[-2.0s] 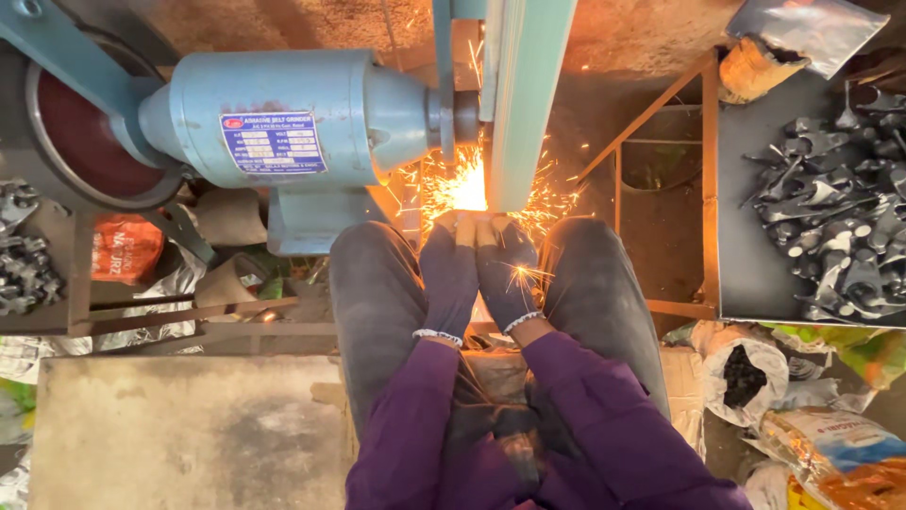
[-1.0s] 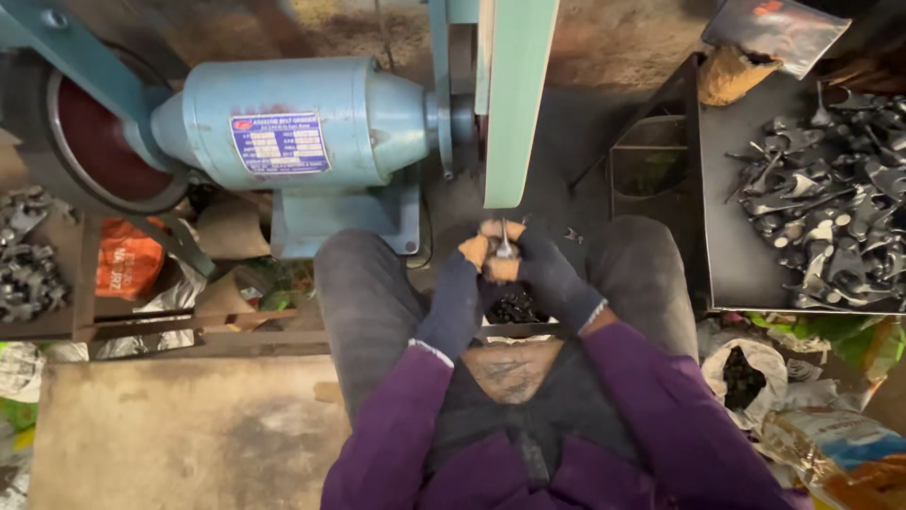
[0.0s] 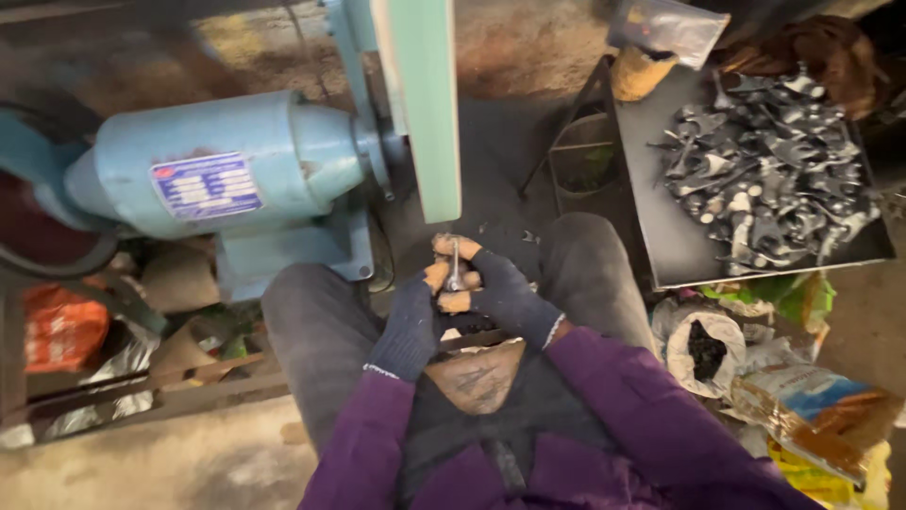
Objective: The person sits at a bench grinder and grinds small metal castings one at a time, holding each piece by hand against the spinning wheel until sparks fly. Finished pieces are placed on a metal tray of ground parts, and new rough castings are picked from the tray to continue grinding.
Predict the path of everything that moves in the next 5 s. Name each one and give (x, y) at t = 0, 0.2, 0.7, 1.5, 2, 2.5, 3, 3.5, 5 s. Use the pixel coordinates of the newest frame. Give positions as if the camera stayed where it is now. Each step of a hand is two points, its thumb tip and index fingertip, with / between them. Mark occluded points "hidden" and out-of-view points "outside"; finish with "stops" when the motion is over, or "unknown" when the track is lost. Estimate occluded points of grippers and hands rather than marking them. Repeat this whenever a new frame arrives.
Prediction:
small forked metal casting: (454, 268) (451, 253) (452, 238) (461, 248) (555, 207) (651, 165) stops
small forked metal casting: hidden hidden hidden hidden hidden (436, 272) (472, 217) (454, 239) (468, 230)
left hand: (442, 264)/(459, 270) (434, 251)/(460, 254) (439, 245)/(457, 243) (457, 257)/(455, 252) (491, 272)/(483, 260) (425, 260)/(435, 266) (463, 234)/(469, 229) (439, 241)/(439, 236) (465, 231)/(471, 241)
right hand: (448, 302)/(441, 250) (443, 273)/(429, 245) (444, 249)/(438, 241) (490, 230)/(493, 215) (624, 146)/(624, 133) (454, 275)/(457, 265) (480, 223)/(481, 210) (462, 243)/(462, 249) (476, 241)/(467, 256)

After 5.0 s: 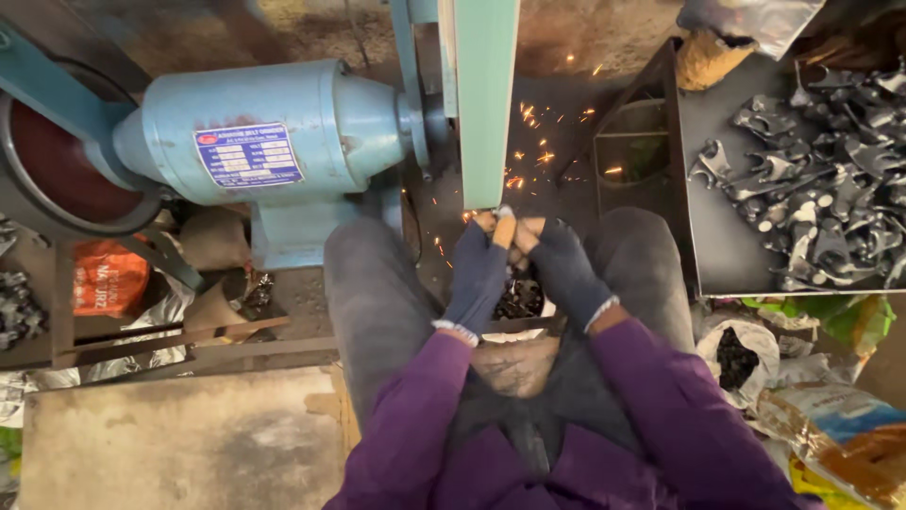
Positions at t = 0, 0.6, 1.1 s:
small forked metal casting: (505, 217) (504, 220) (476, 217)
left hand: (502, 218)/(507, 229) (495, 222)/(498, 223) (463, 221)/(464, 218)
right hand: (512, 230)/(502, 244) (524, 210)/(519, 201) (480, 226)/(482, 223)

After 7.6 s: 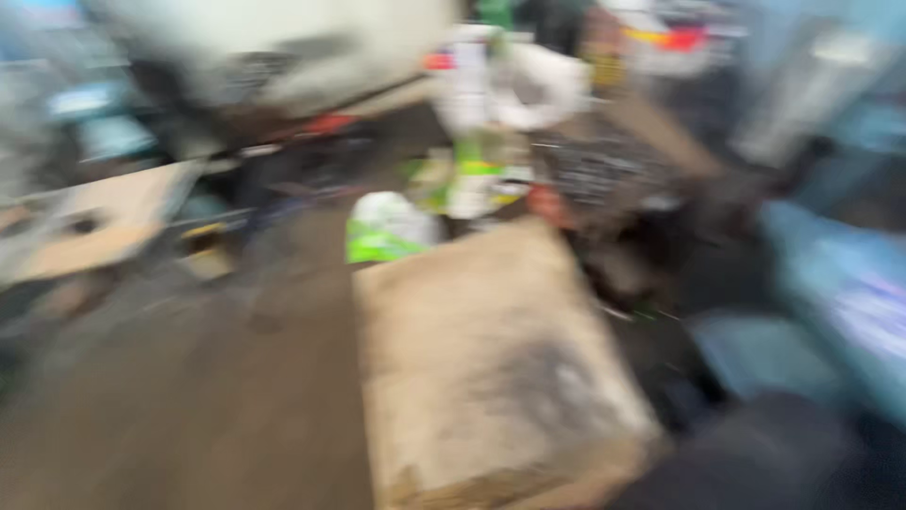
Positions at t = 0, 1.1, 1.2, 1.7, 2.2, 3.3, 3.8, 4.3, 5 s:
left hand: (776, 483)/(763, 488) outside outside outside outside outside outside outside outside

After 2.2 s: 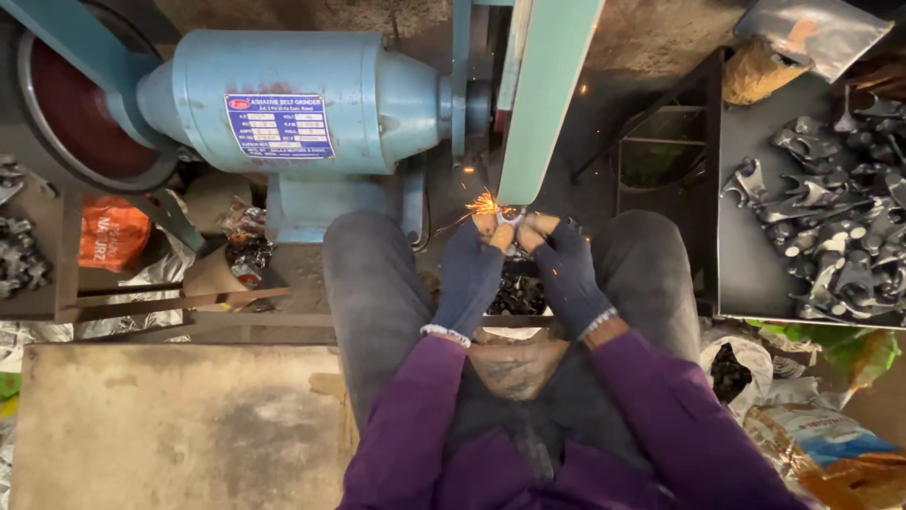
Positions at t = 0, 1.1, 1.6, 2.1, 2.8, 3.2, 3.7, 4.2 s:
small forked metal casting: hidden hidden (518, 220) (545, 190) (487, 208) (494, 222) (530, 211) (500, 214)
left hand: (506, 231)/(507, 227) (538, 263)/(525, 254) (496, 227)/(499, 218) (539, 220)/(536, 218) (475, 214)/(473, 209) (473, 231)/(481, 229) (532, 214)/(533, 222) (502, 217)/(507, 217)
right hand: (521, 232)/(514, 223) (681, 184)/(694, 174) (522, 234)/(512, 241) (553, 187)/(561, 162) (495, 217)/(499, 219) (499, 227)/(499, 223) (544, 228)/(535, 236) (511, 233)/(502, 237)

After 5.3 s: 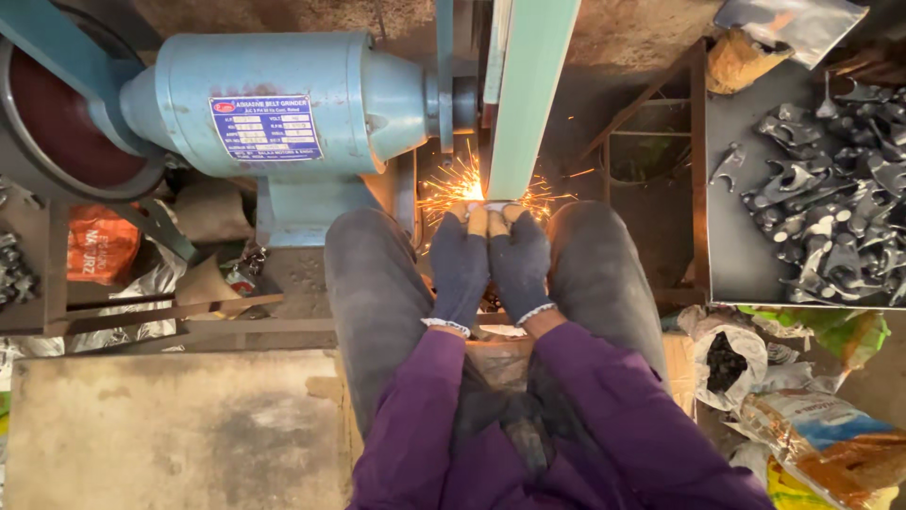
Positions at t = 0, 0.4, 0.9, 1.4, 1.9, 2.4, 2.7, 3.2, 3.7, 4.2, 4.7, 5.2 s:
small forked metal casting: (488, 205) (470, 205) (503, 226) (504, 224) (504, 246) (502, 218) (507, 232) (502, 218) (731, 145) hidden hidden hidden
small forked metal casting: hidden hidden hidden hidden hidden hidden hidden hidden (534, 255) (479, 268) (511, 213) (528, 199)
left hand: (477, 209)/(479, 211) (459, 211)/(455, 213) (491, 237)/(493, 239) (479, 225)/(495, 222) (493, 244)/(504, 253) (482, 223)/(507, 227) (489, 223)/(500, 226) (489, 220)/(485, 217) (545, 265)/(529, 248) (465, 237)/(480, 246) (502, 214)/(511, 212) (520, 220)/(517, 210)
right hand: (497, 216)/(500, 215) (475, 217)/(480, 216) (502, 248)/(508, 215) (495, 234)/(482, 216) (497, 285)/(500, 225) (500, 228)/(488, 218) (499, 244)/(488, 219) (504, 220)/(499, 213) (726, 144)/(749, 127) (496, 282)/(492, 262) (517, 220)/(514, 218) (543, 202)/(544, 185)

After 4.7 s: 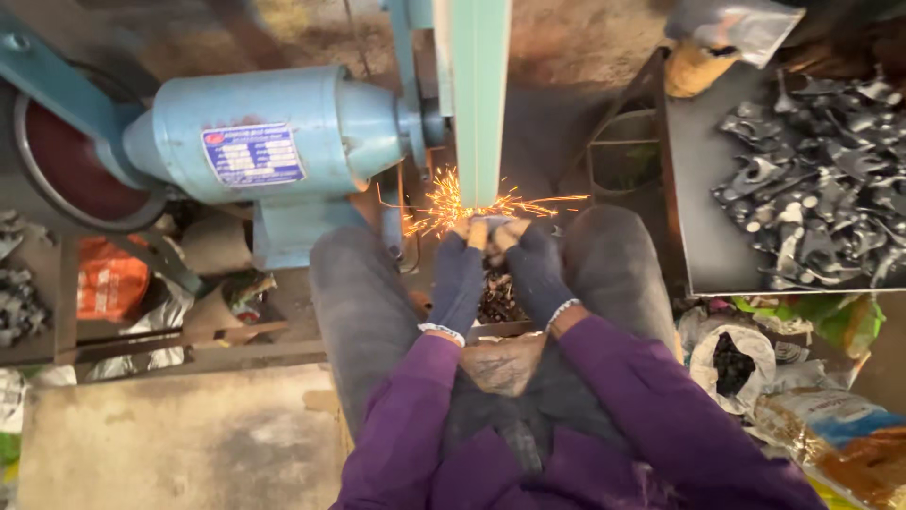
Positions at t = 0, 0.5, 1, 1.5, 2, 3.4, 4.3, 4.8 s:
small forked metal casting: (491, 222) (506, 208) (487, 233) (484, 232) (466, 218) (474, 221) (475, 219) (453, 226)
left hand: (481, 224)/(491, 222) (499, 229)/(497, 220) (470, 243)/(478, 233) (466, 239)/(473, 233) (452, 222)/(457, 218) (470, 221)/(474, 220) (460, 223)/(463, 221) (444, 232)/(448, 226)
right hand: (498, 229)/(495, 228) (519, 210)/(520, 194) (497, 242)/(492, 245) (490, 241)/(484, 247) (472, 227)/(478, 229) (472, 256)/(470, 253) (478, 229)/(482, 226) (461, 235)/(466, 235)

